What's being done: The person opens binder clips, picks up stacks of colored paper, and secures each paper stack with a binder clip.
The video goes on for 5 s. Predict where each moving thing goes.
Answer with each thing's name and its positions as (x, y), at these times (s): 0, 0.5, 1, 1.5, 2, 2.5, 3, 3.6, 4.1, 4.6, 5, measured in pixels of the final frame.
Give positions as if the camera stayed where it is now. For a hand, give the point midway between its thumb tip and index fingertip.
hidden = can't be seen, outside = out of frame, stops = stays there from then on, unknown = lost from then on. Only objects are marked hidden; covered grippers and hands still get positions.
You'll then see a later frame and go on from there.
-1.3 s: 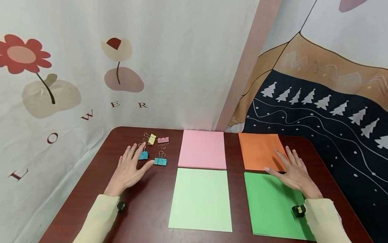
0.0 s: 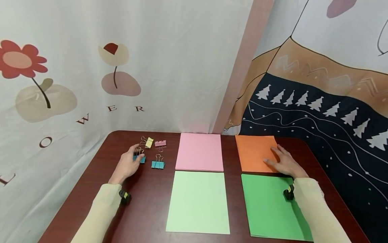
blue binder clip: (139, 159) (141, 159) (141, 160) (140, 160) (142, 160) (145, 156) (147, 158) (149, 159) (151, 158) (155, 158) (158, 155)
left hand: (134, 149) (134, 149) (134, 151) (133, 154) (133, 150) (134, 153) (137, 156) (141, 155) (142, 153) (144, 153) (147, 151)
right hand: (264, 154) (263, 154) (265, 153) (265, 151) (266, 150) (271, 153) (272, 153) (271, 154) (272, 154) (274, 151) (274, 146)

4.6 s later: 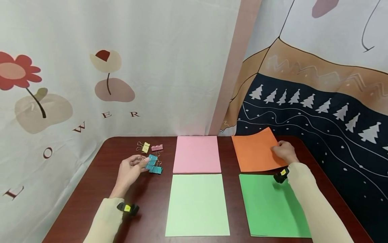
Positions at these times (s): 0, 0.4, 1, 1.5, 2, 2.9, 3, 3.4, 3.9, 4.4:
blue binder clip: (152, 162) (155, 159) (162, 156) (170, 152) (179, 149) (188, 151) (189, 151) stops
orange paper stack: (257, 151) (258, 148) (258, 147) (254, 146) (245, 148) (228, 150) (228, 150) (224, 151) stops
left hand: (141, 157) (144, 155) (151, 152) (158, 148) (169, 148) (176, 149) stops
right hand: (270, 149) (270, 144) (272, 144) (266, 145) (259, 147) (242, 149) (241, 149) (239, 149) stops

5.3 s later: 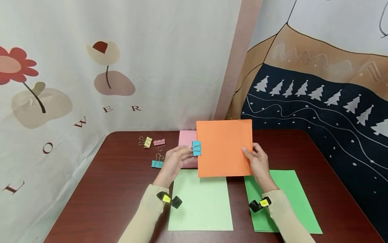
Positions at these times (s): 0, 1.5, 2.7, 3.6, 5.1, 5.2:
blue binder clip: (196, 148) (225, 145) (237, 146) stops
orange paper stack: (225, 148) (252, 147) (262, 148) stops
left hand: (185, 147) (215, 144) (228, 145) (229, 145) (206, 139) (201, 139)
right hand: (238, 147) (265, 142) (275, 145) (276, 146) (276, 149) (276, 150)

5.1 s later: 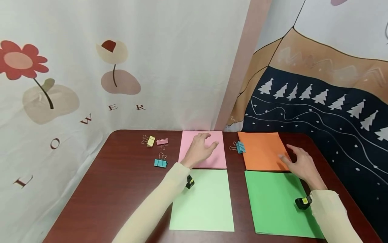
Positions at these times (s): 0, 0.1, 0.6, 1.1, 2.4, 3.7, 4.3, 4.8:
blue binder clip: (160, 163) (160, 163) (160, 163) (160, 163) (162, 163) (165, 161) (168, 162) (170, 160)
left hand: (209, 139) (204, 139) (182, 141) (166, 149) (158, 159) (157, 159) (159, 159) (161, 158)
right hand: (279, 151) (279, 153) (281, 163) (281, 174) (286, 185) (290, 195) (292, 187) (292, 183)

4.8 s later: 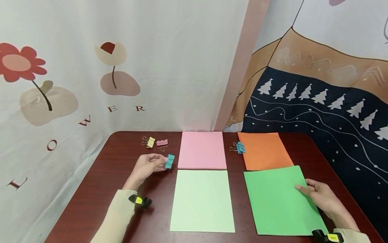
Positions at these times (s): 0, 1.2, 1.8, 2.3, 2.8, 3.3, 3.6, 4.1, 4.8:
blue binder clip: (170, 161) (178, 155) (186, 156) (194, 153) (199, 154) (202, 156) (203, 158) stops
bright green paper stack: (282, 200) (271, 178) (260, 167) (252, 163) (244, 162) (238, 163) (238, 163) (238, 162) (234, 163)
left hand: (160, 159) (169, 154) (176, 154) (183, 153) (189, 153) (192, 156) (193, 157) stops
right hand: (292, 183) (283, 163) (273, 154) (264, 149) (257, 147) (253, 148) (252, 148) (251, 148) (248, 149)

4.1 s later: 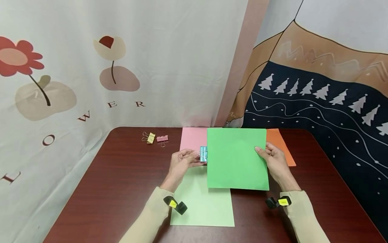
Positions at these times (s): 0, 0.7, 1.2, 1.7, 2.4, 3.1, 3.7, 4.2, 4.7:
blue binder clip: (204, 154) (205, 155) (207, 155) (215, 157) (233, 168) (246, 178) (254, 188) (254, 190) (255, 192)
bright green paper stack: (238, 159) (234, 159) (235, 160) (244, 162) (262, 171) (277, 182) (284, 193) (284, 197) (285, 198)
left hand: (193, 153) (195, 154) (198, 155) (204, 157) (222, 169) (236, 180) (243, 191) (244, 195) (243, 196)
right hand: (251, 144) (248, 145) (252, 145) (257, 149) (273, 156) (287, 165) (292, 175) (295, 186) (296, 183)

